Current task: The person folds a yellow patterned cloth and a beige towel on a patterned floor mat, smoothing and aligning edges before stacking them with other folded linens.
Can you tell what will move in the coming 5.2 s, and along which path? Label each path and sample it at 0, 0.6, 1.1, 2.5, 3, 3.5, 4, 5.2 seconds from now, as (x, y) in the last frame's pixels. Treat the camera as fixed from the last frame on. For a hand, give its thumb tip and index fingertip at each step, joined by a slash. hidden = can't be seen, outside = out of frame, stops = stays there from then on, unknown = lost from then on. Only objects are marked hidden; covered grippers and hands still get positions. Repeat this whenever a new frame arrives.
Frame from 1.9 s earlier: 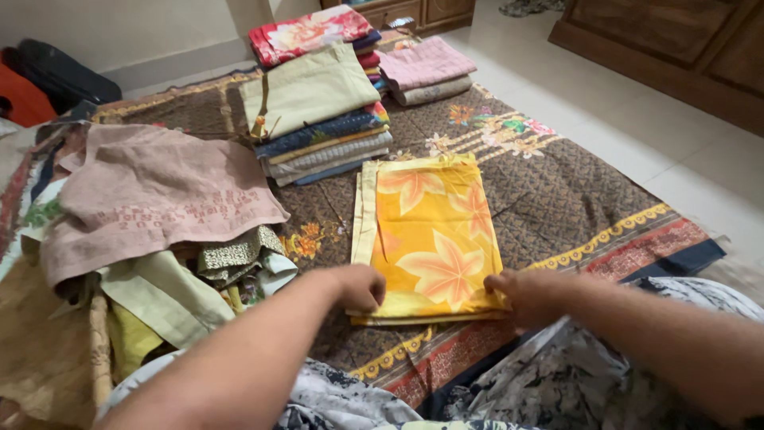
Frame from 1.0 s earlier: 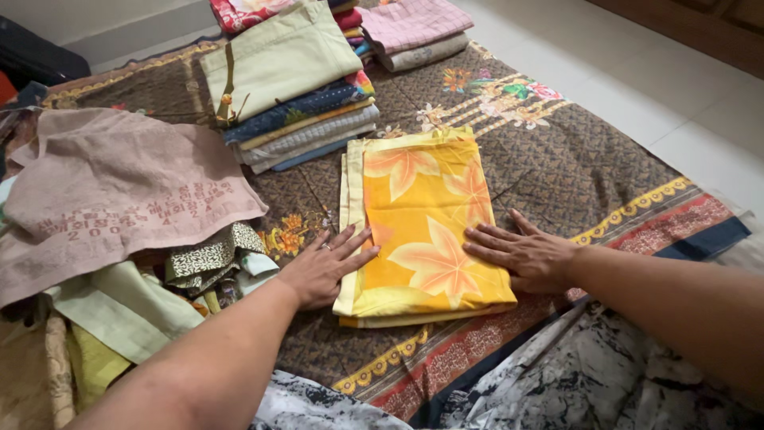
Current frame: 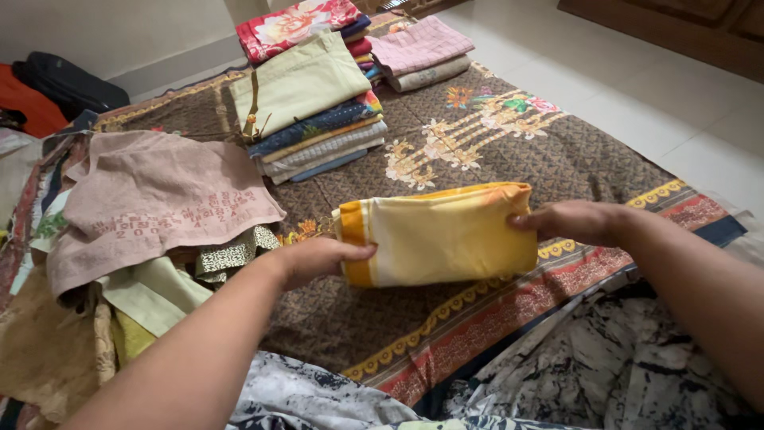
yellow floral cloth: (437, 235) (430, 224) (428, 230) (425, 225) (433, 225) (433, 225) (433, 225) (479, 221)
left hand: (375, 250)/(377, 255) (362, 203)/(381, 211) (376, 234)/(359, 225) (435, 229)/(432, 202) (418, 222)/(381, 194) (392, 227)/(376, 194) (389, 216)/(376, 193) (508, 147)/(483, 153)
right hand: (511, 220)/(514, 235) (478, 196)/(478, 212) (482, 194)/(492, 206) (441, 210)/(452, 182) (464, 196)/(492, 175) (383, 230)/(386, 204) (470, 190)/(489, 171) (481, 201)/(472, 188)

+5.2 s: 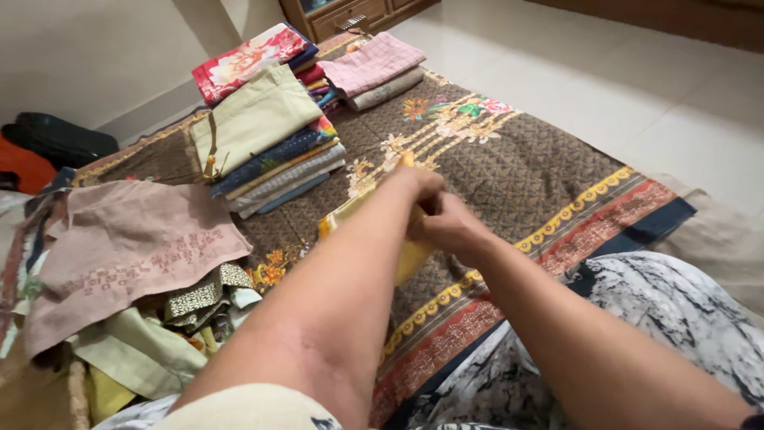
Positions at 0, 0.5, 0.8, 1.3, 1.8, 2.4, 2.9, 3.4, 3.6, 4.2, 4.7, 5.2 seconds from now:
yellow floral cloth: (403, 245) (456, 113) (392, 232) (367, 250) (352, 241) (352, 241) (352, 241) (352, 241) (352, 241) (352, 241) (365, 261) (360, 252)
left hand: (435, 165)/(417, 172) (388, 84)/(405, 82) (345, 215)/(355, 206) (310, 242)/(293, 231) (345, 255)/(331, 231) (353, 248)/(317, 228) (337, 253)/(319, 230) (339, 250)/(316, 231) (337, 249)/(315, 231) (344, 253)/(321, 233) (339, 282)/(324, 280) (327, 284)/(323, 263)
right hand: (404, 225)/(401, 211) (395, 159)/(386, 139) (346, 266)/(340, 269) (317, 317)/(316, 307) (335, 261)/(334, 235) (394, 203)/(406, 178) (309, 253)/(314, 223) (370, 227)/(382, 197) (385, 215)/(398, 186) (391, 214)/(405, 187) (433, 237)/(450, 245) (437, 239)/(432, 196)

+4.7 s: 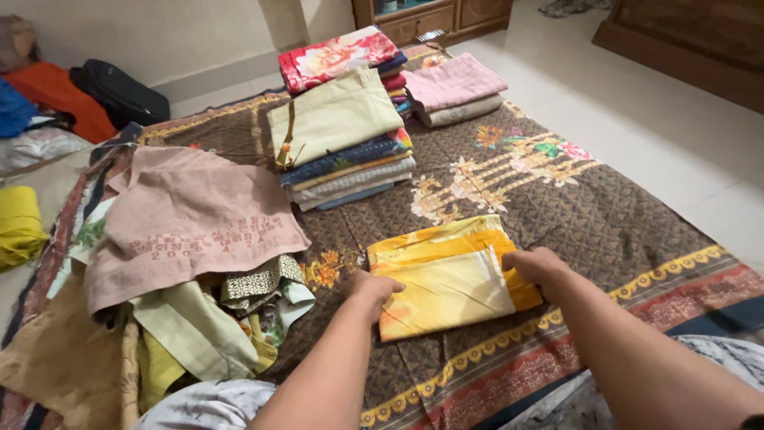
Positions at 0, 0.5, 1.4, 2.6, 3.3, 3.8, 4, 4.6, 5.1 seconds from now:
yellow floral cloth: (449, 277) (447, 267) (322, 81) (327, 101) (327, 112) stops
beige towel with red lettering: (193, 217) (193, 217) (193, 217) (193, 217) (193, 217) (193, 217) (193, 217) (170, 219) (173, 209)
pale green cloth: (193, 334) (193, 334) (193, 334) (193, 334) (193, 334) (193, 334) (193, 334) (193, 334) (220, 327)
left hand: (401, 288)/(384, 283) (390, 288)/(386, 266) (261, 86)/(268, 69) (272, 142)/(283, 160) (270, 190)/(257, 197) (169, 250)/(138, 248) (160, 276)/(124, 280) (133, 296)/(88, 282) (165, 255)/(159, 246)
right hand: (505, 265)/(518, 276) (517, 269)/(514, 224) (392, 65)/(393, 64) (382, 115)/(385, 101) (308, 196)/(319, 176) (201, 242)/(215, 220) (176, 263)/(187, 239) (182, 294)/(179, 275) (180, 268)/(194, 246)

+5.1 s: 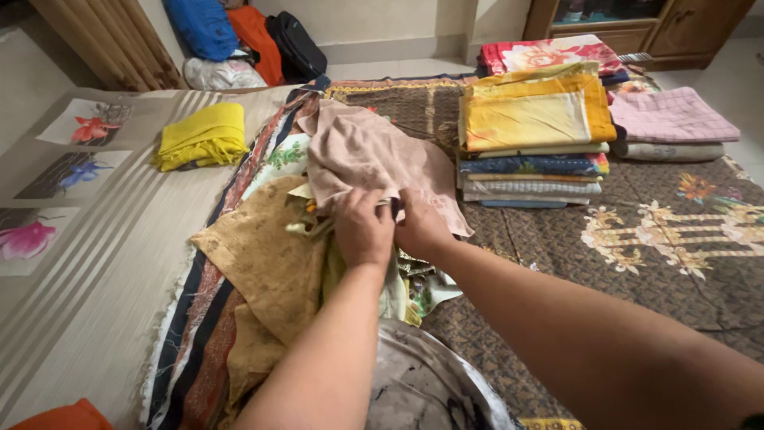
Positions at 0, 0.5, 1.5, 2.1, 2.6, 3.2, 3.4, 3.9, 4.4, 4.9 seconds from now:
beige towel with red lettering: (380, 161) (389, 151) (668, 194) (598, 231) (668, 246) (640, 283) (625, 312) (608, 318) (638, 308) (632, 310)
pale green cloth: (389, 281) (327, 202) (346, 170) stops
left hand: (383, 203)/(380, 193) (433, 212)/(431, 190) outside outside (642, 281)/(637, 271) (636, 272)/(618, 272) (633, 359)/(602, 352) (611, 387)/(587, 376) (670, 343)/(620, 336) (609, 332)/(616, 317)
right hand: (386, 219)/(397, 201) (465, 179)/(454, 160) outside outside outside outside outside (751, 337)/(732, 331) (695, 354)/(677, 338) (696, 397)/(681, 376)

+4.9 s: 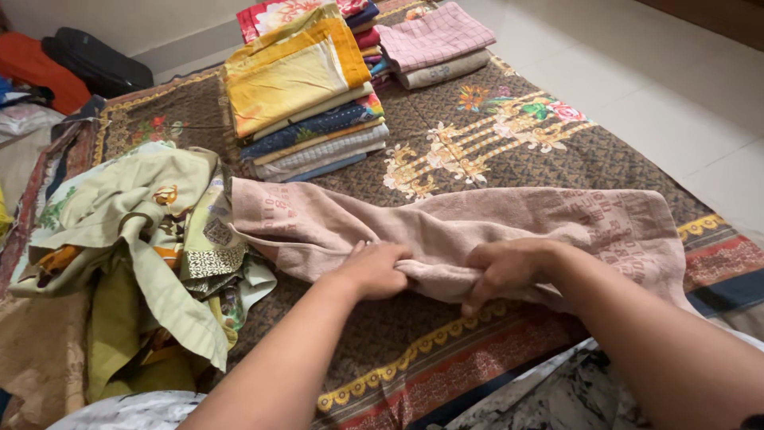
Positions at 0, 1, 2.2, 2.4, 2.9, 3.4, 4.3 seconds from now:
beige towel with red lettering: (454, 239) (461, 274) (457, 215) (466, 246) (478, 274) (482, 258) (470, 279)
left hand: (399, 280)/(411, 260) (405, 239)/(390, 212) (374, 246)/(347, 242) (399, 274)/(393, 288) (422, 219)/(397, 230) (388, 196)/(386, 195) (360, 268)/(349, 270)
right hand: (474, 310)/(475, 291) (557, 216)/(563, 193) (471, 259)/(452, 247) (538, 219)/(512, 219) (545, 224)/(543, 230) (561, 228)/(560, 227) (580, 234)/(585, 232)

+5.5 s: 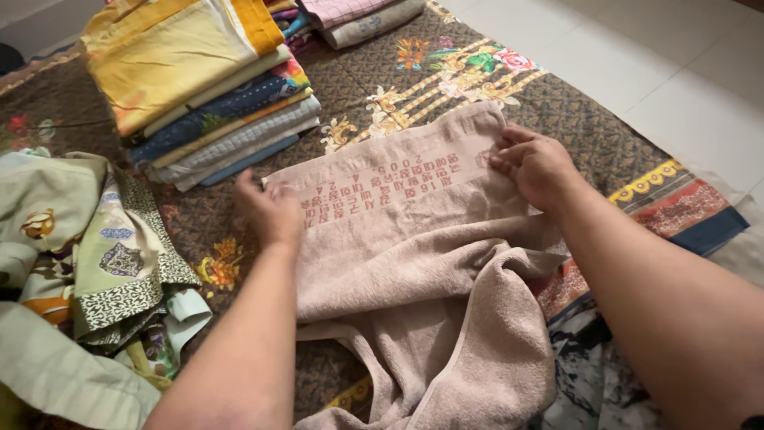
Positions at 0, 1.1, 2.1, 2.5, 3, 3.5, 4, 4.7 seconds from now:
beige towel with red lettering: (418, 263) (399, 265) (399, 265) (399, 265) (399, 265) (399, 291) (415, 262) (393, 245)
left hand: (284, 193)/(253, 174) (366, 220)/(324, 179) (363, 214)/(323, 178) (408, 187)/(383, 153) (298, 216)/(264, 189) (290, 250)/(274, 247) (284, 165)/(279, 158) (345, 197)/(316, 164)
right hand: (503, 153)/(499, 129) (452, 140)/(493, 111) (402, 159)/(432, 121) (411, 163)/(438, 128) (411, 168)/(438, 133) (480, 187)/(484, 171) (480, 105)/(481, 107) (346, 186)/(358, 146)

